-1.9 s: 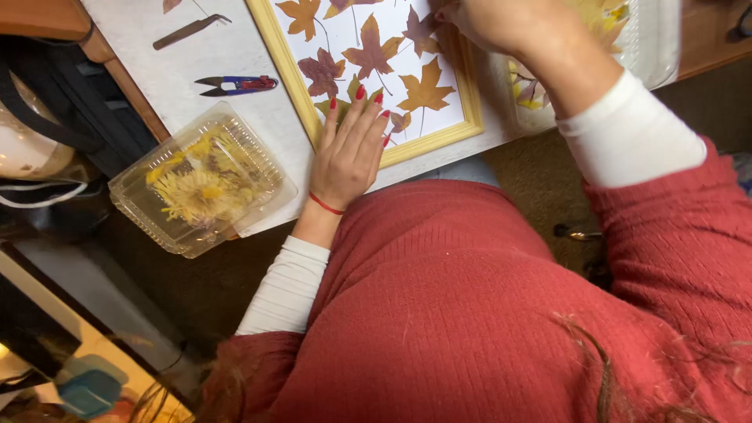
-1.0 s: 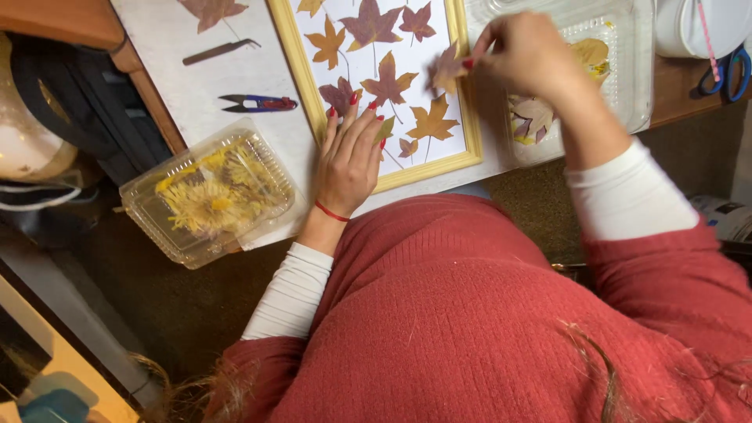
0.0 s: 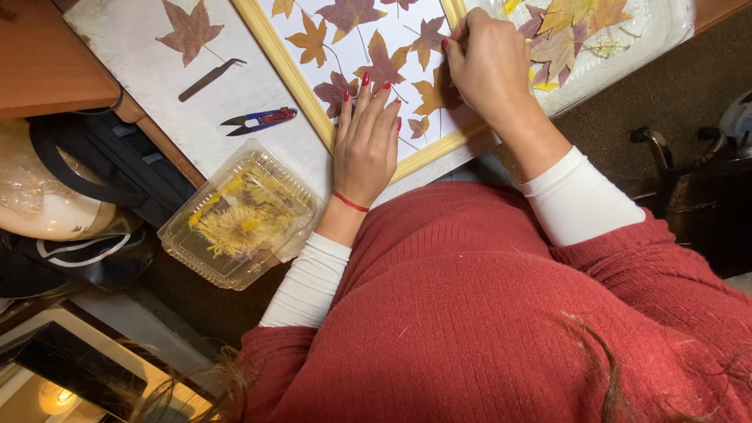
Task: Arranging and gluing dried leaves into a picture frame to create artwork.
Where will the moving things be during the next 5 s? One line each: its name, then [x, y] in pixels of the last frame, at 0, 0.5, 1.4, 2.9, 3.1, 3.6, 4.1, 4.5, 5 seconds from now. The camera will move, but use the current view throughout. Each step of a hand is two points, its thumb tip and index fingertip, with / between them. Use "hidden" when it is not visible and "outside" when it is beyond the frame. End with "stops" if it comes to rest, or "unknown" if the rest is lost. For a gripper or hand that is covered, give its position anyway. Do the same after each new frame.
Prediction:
purple and ochre maple leaf: [427, 41] [494, 53] stops
left hand: [395, 125]/[395, 104] [396, 125]/[397, 104] [453, 150]/[455, 129] [447, 141]/[436, 115] [447, 138]/[437, 112] [449, 139]/[436, 114] [432, 184]/[436, 169] [426, 197]/[432, 181] [444, 187]/[443, 167]
right hand: [450, 40]/[463, 38] [458, 85]/[470, 66] [464, 107]/[478, 32] [469, 124]/[488, 58] [470, 125]/[486, 61] [508, 122]/[519, 38] [539, 48]/outside [552, 16]/[544, 0] [522, 87]/[519, 75]

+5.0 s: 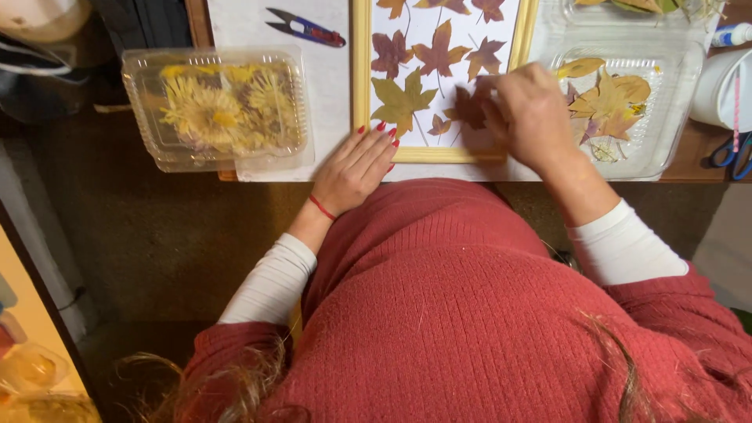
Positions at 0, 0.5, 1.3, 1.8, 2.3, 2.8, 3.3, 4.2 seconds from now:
left hand: [385, 162]/[392, 142] [400, 172]/[392, 142] [398, 172]/[395, 140] stops
right hand: [486, 102]/[488, 87] [449, 172]/[451, 161] [431, 188]/[437, 153] [430, 192]/[430, 148] [425, 133]/[451, 69] [421, 133]/[450, 61] [426, 135]/[453, 78] [429, 131]/[458, 70]

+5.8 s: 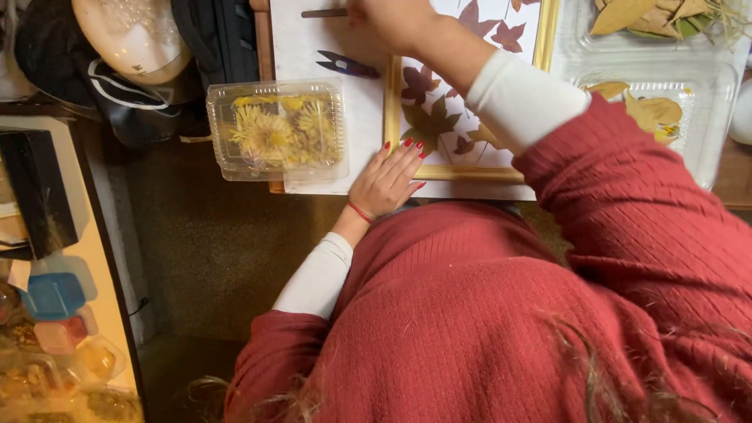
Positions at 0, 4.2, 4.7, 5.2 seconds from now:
blue and red thread snips: [349, 66] [459, 64] [459, 62] [541, 34]
right hand: [364, 24]/[361, 16] [476, 72]/[483, 68] [463, 74]/[481, 68] [531, 51]/[548, 33]

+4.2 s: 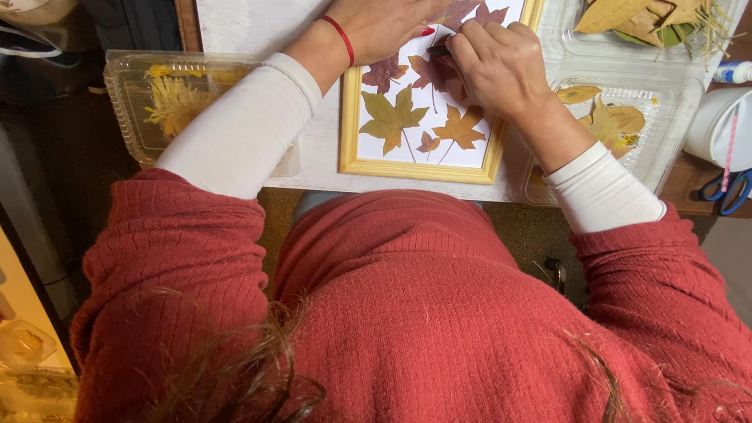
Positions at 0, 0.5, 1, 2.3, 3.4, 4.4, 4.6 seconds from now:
blue and red thread snips: [443, 49] [443, 48] [540, 34] hidden [563, 76] [482, 119] [502, 91]
right hand: [458, 57]/[466, 53] [444, 58]/[465, 55] [523, 46]/[545, 28] [501, 61]/[499, 23] [546, 76]/[542, 62] [489, 125]/[494, 89] [508, 110]/[516, 69]

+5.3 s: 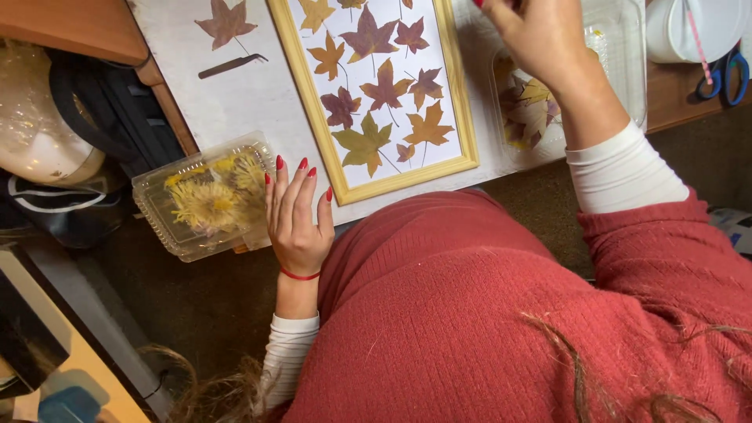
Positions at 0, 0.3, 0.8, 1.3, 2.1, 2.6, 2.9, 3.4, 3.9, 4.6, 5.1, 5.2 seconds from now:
blue and red thread snips: [416, 74] [408, 63] [362, 77] [352, 70] [351, 58] [429, 197] [448, 188] [424, 121] [411, 127] [376, 67] stops
dark maroon maple leaf: [341, 107] [341, 107] [341, 107] [341, 107] [340, 111] [357, 167] [355, 171] [372, 184] [368, 203] [343, 128] [341, 113] [338, 112]
left hand: [322, 191]/[311, 173] [346, 190]/[331, 170] [375, 180]/[350, 150] [370, 185]/[357, 161] [366, 180]/[361, 162] [333, 171]/[350, 157] [354, 177]/[360, 162] [366, 190]/[370, 161] [367, 201]/[386, 167] [371, 185]/[397, 179] [389, 165]/[360, 135] [395, 162]/[362, 129]
right hand: [498, 4]/[501, 5] [400, 81]/[397, 70] [363, 98]/[361, 87] [357, 94]/[359, 83] [358, 87]/[357, 81] [394, 161]/[404, 157] [407, 166]/[410, 159] [395, 153]/[388, 138] [391, 170]/[385, 158] [368, 103]/[371, 101] [364, 91]/[370, 93] [363, 91]/[370, 91]

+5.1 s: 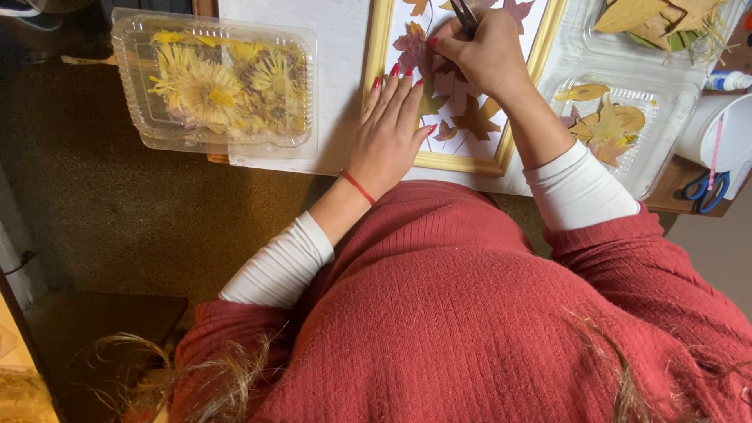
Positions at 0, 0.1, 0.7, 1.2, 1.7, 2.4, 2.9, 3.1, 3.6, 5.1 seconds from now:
blue and red thread snips: [464, 16] [462, 17] [465, 18] [476, 27] [481, 23] [458, 13] [466, 10] [485, 16] [550, 60] [420, 109]
left hand: [427, 130]/[415, 84] [432, 129]/[418, 79] [435, 127]/[417, 75] [434, 127]/[426, 75] [434, 131]/[428, 79] [433, 131]/[427, 85] [432, 132]/[427, 86] [432, 132]/[427, 86] [401, 153]/[401, 131] [396, 125]/[403, 90]
right hand: [438, 41]/[443, 46] [437, 40]/[443, 44] [436, 41]/[450, 37] [463, 41]/[468, 24] [472, 44]/[469, 31] [449, 31]/[448, 14] [449, 27]/[450, 9] [463, 29]/[463, 11] [522, 64]/[523, 59] [433, 110]/[430, 91]

